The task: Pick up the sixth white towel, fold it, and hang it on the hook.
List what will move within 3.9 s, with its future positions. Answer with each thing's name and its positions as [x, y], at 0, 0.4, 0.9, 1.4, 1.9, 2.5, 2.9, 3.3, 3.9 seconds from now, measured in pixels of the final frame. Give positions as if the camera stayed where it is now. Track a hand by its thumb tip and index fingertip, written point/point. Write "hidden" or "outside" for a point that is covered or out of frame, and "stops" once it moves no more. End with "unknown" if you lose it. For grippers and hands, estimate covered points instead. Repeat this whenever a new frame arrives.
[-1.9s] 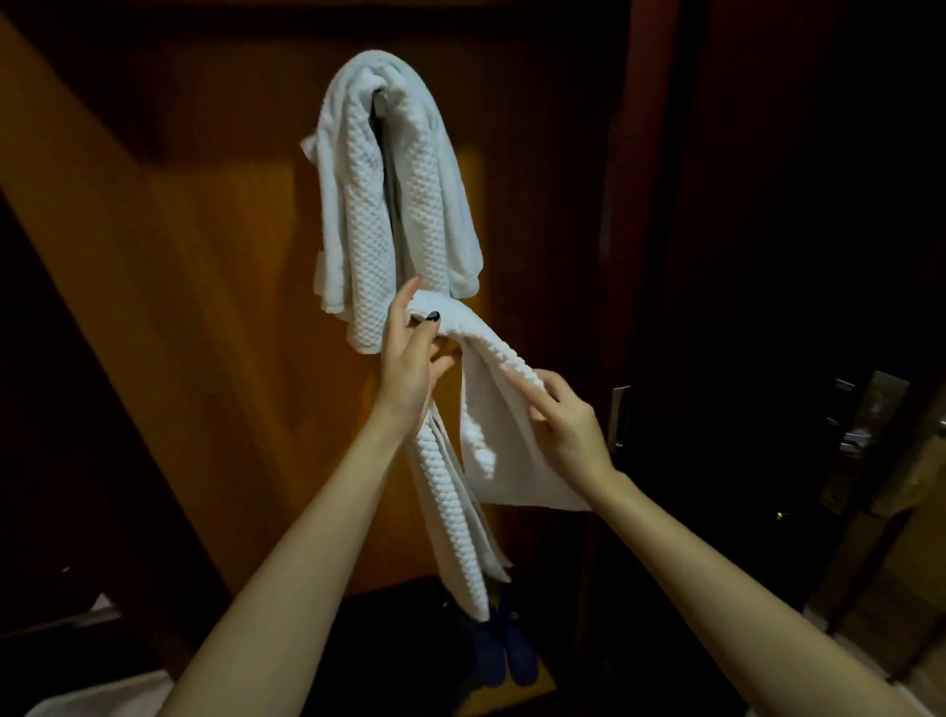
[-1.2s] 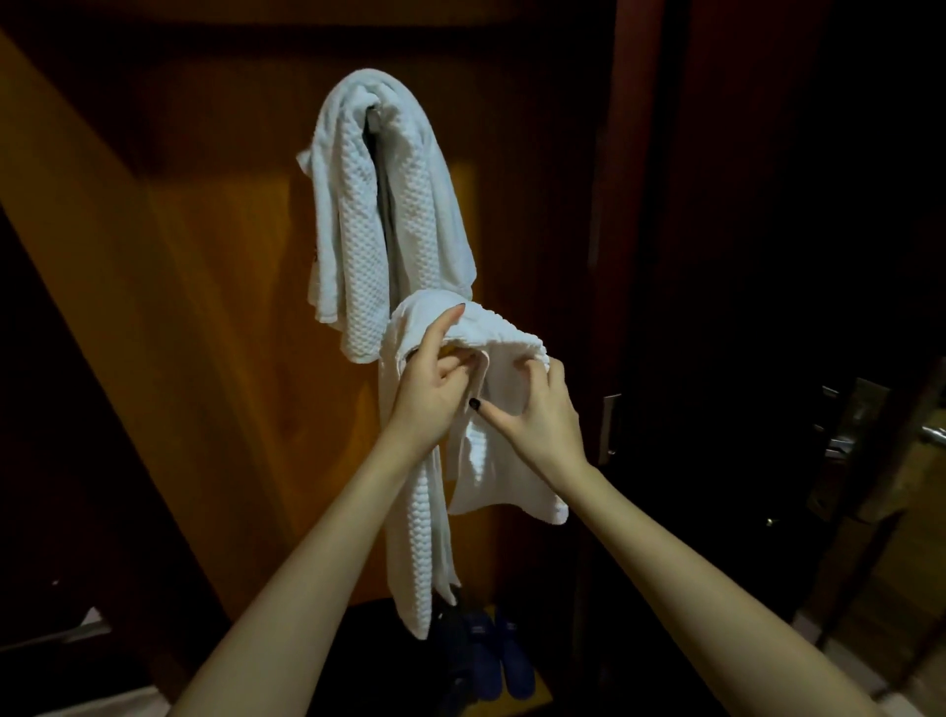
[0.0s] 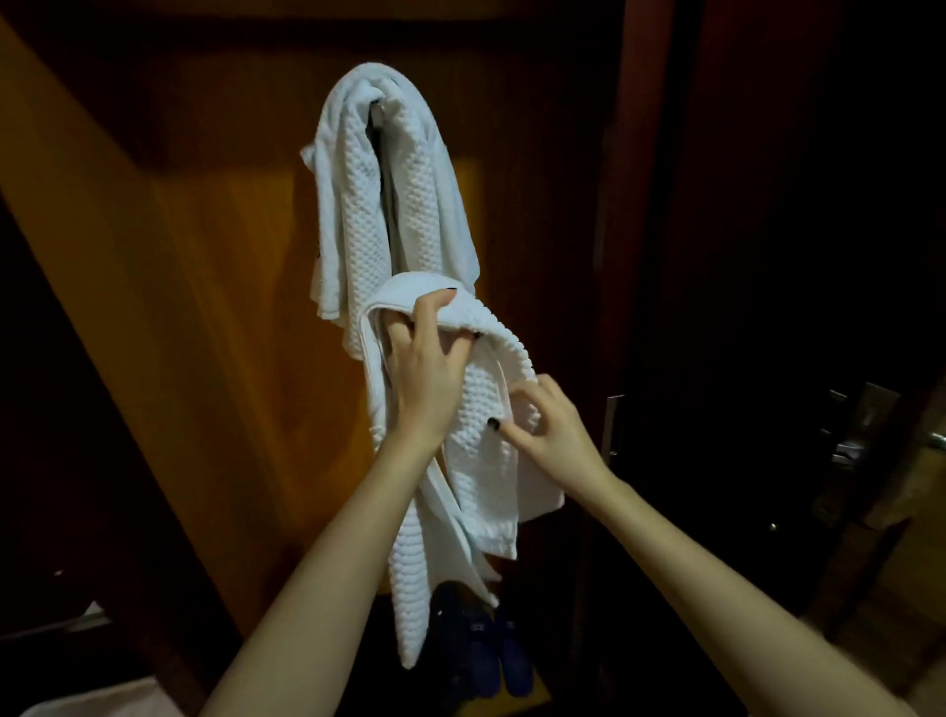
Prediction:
white textured towel: [406, 293] [359, 283] [342, 321] [318, 336] [335, 315] [351, 384] [382, 391] [404, 492] [468, 509]
left hand: [470, 331]/[448, 293] [432, 314]/[407, 282] [407, 359]/[381, 314] [404, 344]/[354, 306] [427, 328]/[367, 285] [339, 415]/[319, 371] [337, 393]/[332, 392] [384, 494]/[372, 512] [450, 547]/[447, 544]
right hand: [493, 420]/[498, 402] [513, 451]/[519, 448] [533, 451]/[535, 448] [474, 466]/[491, 434] [434, 441]/[475, 420] [548, 375]/[541, 369] [550, 281]/[556, 246] [455, 304]/[451, 275] [482, 295]/[467, 280]

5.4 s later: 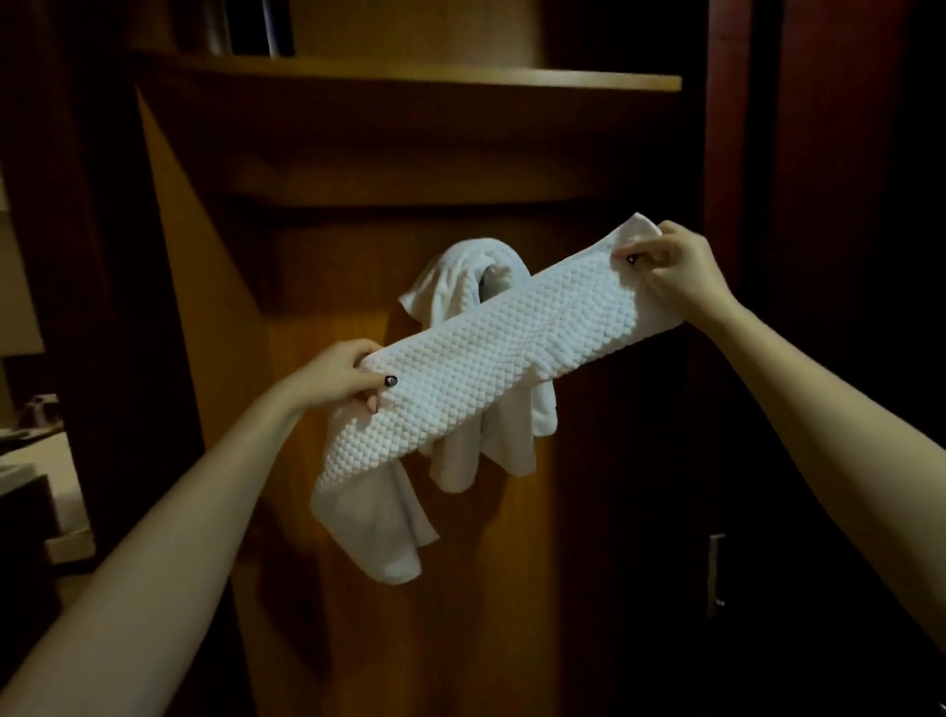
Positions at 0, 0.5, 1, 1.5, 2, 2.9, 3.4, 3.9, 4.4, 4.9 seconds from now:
white textured towel: [451, 373] [444, 442] [513, 580] [534, 655] [516, 644] [414, 248] [425, 202] [427, 243] [455, 239] [472, 233]
left hand: [391, 380]/[390, 370] [417, 458]/[419, 448] [476, 614]/[473, 541] outside/[501, 648] [445, 704]/[460, 627] [346, 231]/[354, 204] [357, 182]/[365, 168] [395, 244]/[401, 236] [421, 300]/[418, 282] [424, 342]/[430, 310]
right hand: [637, 263]/[615, 255] [563, 270]/[556, 265] [611, 357]/[599, 355] [674, 416]/[649, 412] [668, 405]/[653, 402] [647, 176]/[635, 168] [623, 174]/[613, 170] [606, 259]/[601, 264] [596, 334]/[585, 330] [540, 274]/[524, 244]

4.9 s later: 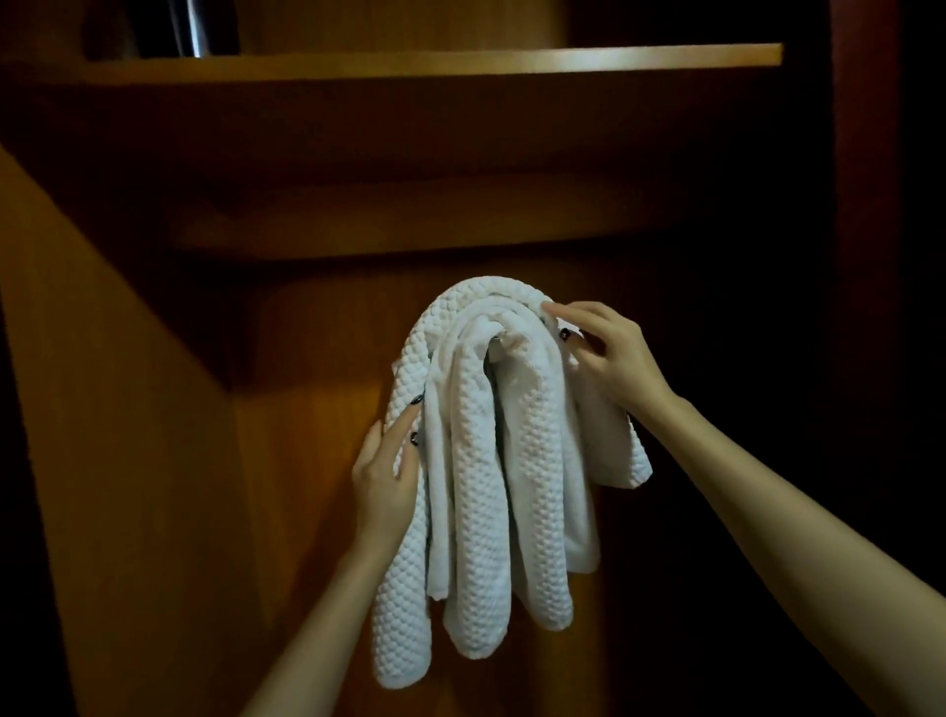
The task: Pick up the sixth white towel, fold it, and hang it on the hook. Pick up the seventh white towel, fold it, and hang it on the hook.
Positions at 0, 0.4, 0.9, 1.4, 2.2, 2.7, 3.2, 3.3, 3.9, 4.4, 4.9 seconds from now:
white textured towel: [451, 300] [456, 301] [499, 294] [517, 316] [528, 324] [524, 377] outside stops
left hand: [410, 441]/[415, 398] [375, 387]/[386, 351] [411, 331]/[429, 307] [435, 420]/[413, 368] [461, 475]/[446, 428] [460, 515]/[437, 467] outside outside unknown
right hand: [574, 339]/[549, 300] [556, 312]/[528, 277] [592, 359]/[569, 337] [575, 403]/[575, 350] [559, 455]/[575, 403] [532, 498]/[552, 444] outside outside outside outside outside

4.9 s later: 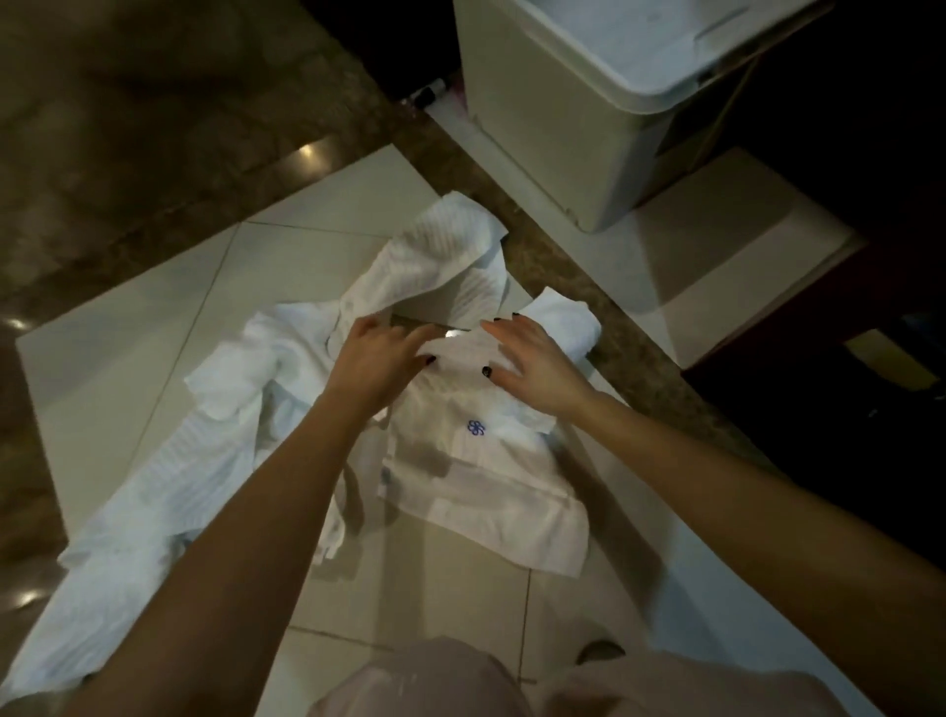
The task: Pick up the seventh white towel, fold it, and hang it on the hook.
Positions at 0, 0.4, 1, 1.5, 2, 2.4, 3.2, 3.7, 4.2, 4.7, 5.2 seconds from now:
white textured towel: [451, 333] [437, 325] [473, 276] outside hidden hidden hidden hidden hidden hidden hidden
left hand: [430, 354]/[438, 324] [417, 365]/[429, 351] [451, 139]/[475, 112] unknown
right hand: [486, 366]/[487, 323] [452, 364]/[442, 334] [573, 171]/[585, 213] unknown

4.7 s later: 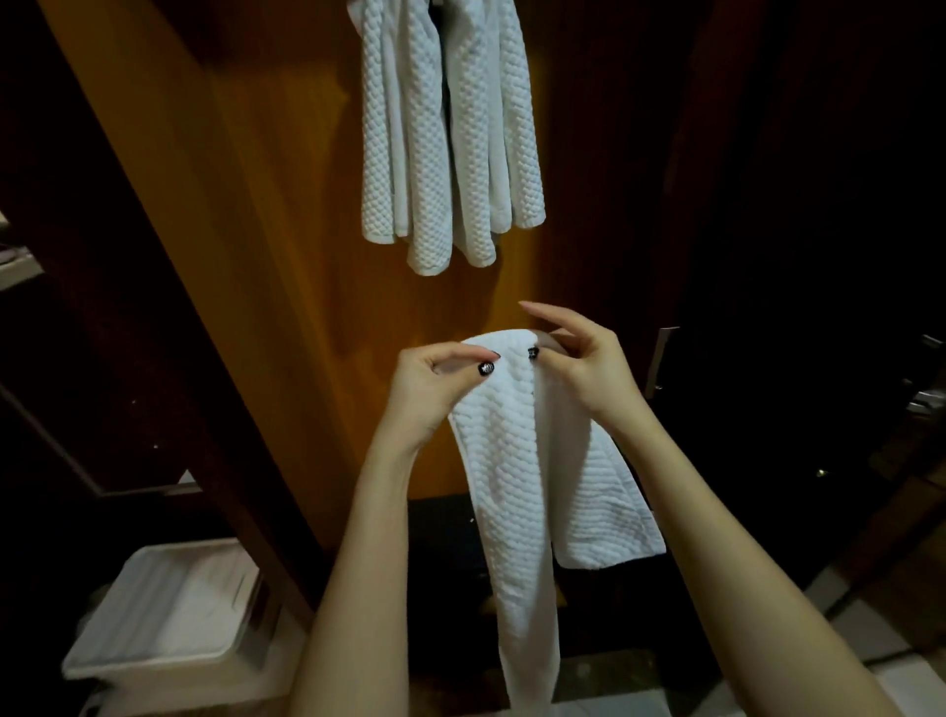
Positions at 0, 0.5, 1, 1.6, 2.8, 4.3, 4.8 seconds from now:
white textured towel: [532, 480] [523, 434] [495, 434] [500, 538] [502, 577] [586, 524] [534, 508]
left hand: [493, 363]/[498, 352] [495, 240]/[498, 223] [405, 272]/[406, 256] [432, 407]/[434, 382] [511, 397]/[508, 389] [573, 352]/[558, 358] [492, 302]/[479, 305]
right hand: [531, 350]/[522, 301] [573, 421]/[563, 368] [607, 440]/[586, 396] [525, 432]/[522, 401] [513, 439]/[523, 454] [581, 341]/[592, 351] [605, 471]/[612, 468]

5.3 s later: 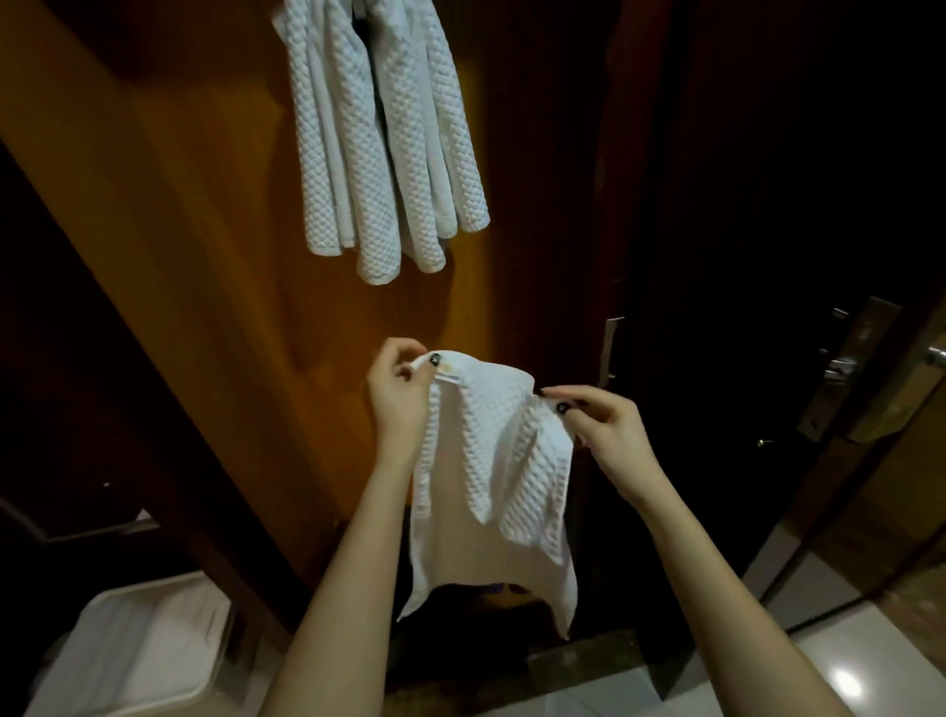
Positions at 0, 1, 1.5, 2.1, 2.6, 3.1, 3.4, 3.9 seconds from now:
white textured towel: [491, 495] [519, 498] [506, 494] [460, 500] [478, 470] [483, 473] [542, 484] [548, 462]
left hand: [431, 362]/[429, 355] [504, 408]/[502, 399] [472, 344]/[466, 346] [439, 325]/[435, 327] [422, 334]/[418, 335] [421, 331]/[414, 328] [418, 364]/[417, 349] [425, 312]/[427, 311]
right hand: [570, 415]/[545, 390] [599, 351]/[581, 325] [568, 373]/[578, 375] [547, 391]/[556, 387] [568, 391]/[564, 399] [594, 327]/[605, 344] [595, 273]/[603, 289] [629, 254]/[642, 269]

